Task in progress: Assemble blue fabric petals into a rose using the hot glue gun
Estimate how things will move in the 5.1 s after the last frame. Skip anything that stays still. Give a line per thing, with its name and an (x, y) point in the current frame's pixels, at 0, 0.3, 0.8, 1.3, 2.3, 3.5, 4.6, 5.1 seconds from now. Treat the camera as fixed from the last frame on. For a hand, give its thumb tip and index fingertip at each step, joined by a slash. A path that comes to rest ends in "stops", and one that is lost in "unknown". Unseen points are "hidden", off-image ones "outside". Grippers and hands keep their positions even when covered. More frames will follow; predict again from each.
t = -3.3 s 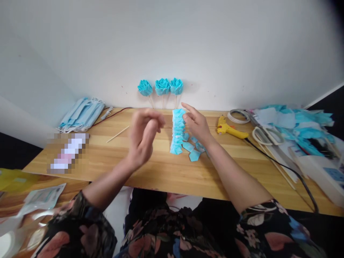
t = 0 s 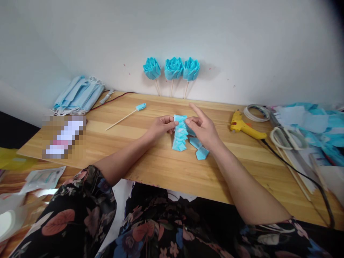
strip of blue fabric petals: (180, 133) (181, 133) (181, 128) (182, 129) (181, 123) (180, 121) (180, 116) (179, 116)
left hand: (181, 123)/(174, 127) (182, 124)/(175, 129) (178, 116)/(174, 125) (182, 126)/(180, 123) (181, 124)/(180, 115) (180, 125)/(179, 113) (178, 119)/(178, 110) (180, 123)/(178, 108)

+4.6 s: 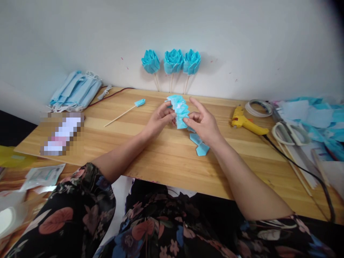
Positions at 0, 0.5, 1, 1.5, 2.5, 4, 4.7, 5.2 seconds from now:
strip of blue fabric petals: (180, 111) (179, 111) (181, 112) (181, 112) (174, 106) (178, 109) stops
yellow hot glue gun: (247, 121) (247, 121) (247, 121) (247, 121) (240, 118) (208, 130) (209, 129) (211, 128)
left hand: (179, 114)/(178, 105) (181, 119)/(178, 103) (181, 120)/(180, 103) (178, 114)/(179, 105) (175, 114)/(172, 101) (178, 115)/(175, 104) stops
right hand: (183, 119)/(189, 98) (184, 117)/(187, 100) (183, 121)/(185, 101) (185, 118)/(187, 101) (242, 118)/(233, 104) (201, 138)/(198, 123) (201, 138)/(199, 122) unknown

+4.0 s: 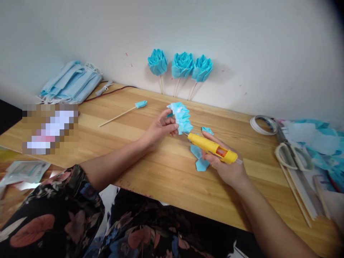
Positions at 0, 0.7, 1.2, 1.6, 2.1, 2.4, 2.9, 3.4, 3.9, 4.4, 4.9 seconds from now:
yellow hot glue gun: (213, 148) (214, 147) (216, 146) (218, 145) (222, 145) (229, 144) (226, 143) (247, 139) (248, 141) (248, 144) (250, 148)
left hand: (181, 126)/(179, 112) (181, 126)/(179, 112) (180, 125)/(179, 111) (180, 125)/(179, 111) (180, 125)/(178, 112) (179, 124)/(177, 112) stops

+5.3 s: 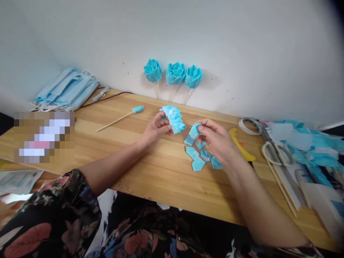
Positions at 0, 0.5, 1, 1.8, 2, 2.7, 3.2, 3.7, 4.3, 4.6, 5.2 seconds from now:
strip of blue fabric petals: (175, 119) (175, 118) (179, 122) (180, 124) (179, 124) (184, 129) (183, 128) (187, 133) (184, 129) (186, 129) (187, 131)
single blue fabric petal: (195, 131) (184, 135) (183, 136) (183, 137) (182, 136) hidden hidden hidden hidden hidden hidden
left hand: (175, 126)/(171, 116) (175, 126)/(172, 114) (177, 128)/(174, 116) (180, 132)/(175, 118) (180, 131)/(175, 118) (183, 138)/(180, 121) (182, 136)/(179, 120) (186, 144)/(186, 126) (182, 138)/(180, 120) (180, 133)/(183, 119) (185, 141)/(185, 123)
right hand: (197, 126)/(195, 126) (187, 135)/(189, 126) (186, 135)/(184, 127) (185, 136)/(184, 134) (190, 131)/(184, 133) (185, 139)/(190, 145) (193, 133)/(187, 139) (183, 140)/(185, 144) (185, 138)/(189, 143) (188, 137)/(190, 144) (184, 139)/(188, 144)

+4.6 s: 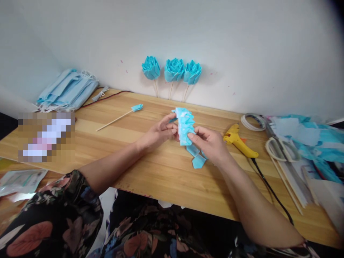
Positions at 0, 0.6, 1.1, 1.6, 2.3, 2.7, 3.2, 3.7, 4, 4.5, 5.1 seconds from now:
strip of blue fabric petals: (185, 126) (186, 128) (182, 132) (173, 134) (175, 150) (172, 152) (175, 151) (177, 150) (176, 151) (177, 145) (178, 141)
left hand: (179, 130)/(182, 116) (184, 138)/(184, 120) (173, 120)/(182, 120) (166, 113)/(170, 110) (179, 126)/(184, 121) (179, 127)/(173, 128) (177, 124)/(174, 130) (180, 129)/(178, 130) (181, 132)/(177, 134) (177, 126)/(173, 130) (176, 125)/(172, 128)
right hand: (188, 134)/(190, 141) (184, 136)/(187, 141) (184, 139)/(190, 147) (178, 143)/(188, 157) (187, 125)/(191, 132) (184, 123)/(183, 131) (188, 122)/(181, 121) (184, 127)/(185, 114) (184, 126)/(186, 112) (187, 125)/(189, 109) (191, 123)/(195, 106)

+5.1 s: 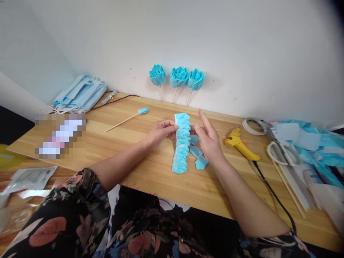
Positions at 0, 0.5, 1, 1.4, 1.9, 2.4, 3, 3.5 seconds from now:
left hand: (181, 127)/(176, 130) (182, 128)/(179, 132) (181, 125)/(180, 135) (184, 133)/(178, 134) (184, 132)/(178, 136) (184, 131)/(178, 135) (185, 134)/(178, 134) (180, 126)/(175, 128)
right hand: (195, 126)/(198, 110) (187, 132)/(192, 113) (189, 130)/(192, 114) (194, 126)/(191, 114) (186, 132)/(187, 115) (191, 128)/(192, 114) (185, 133)/(188, 115) (187, 129)/(191, 114)

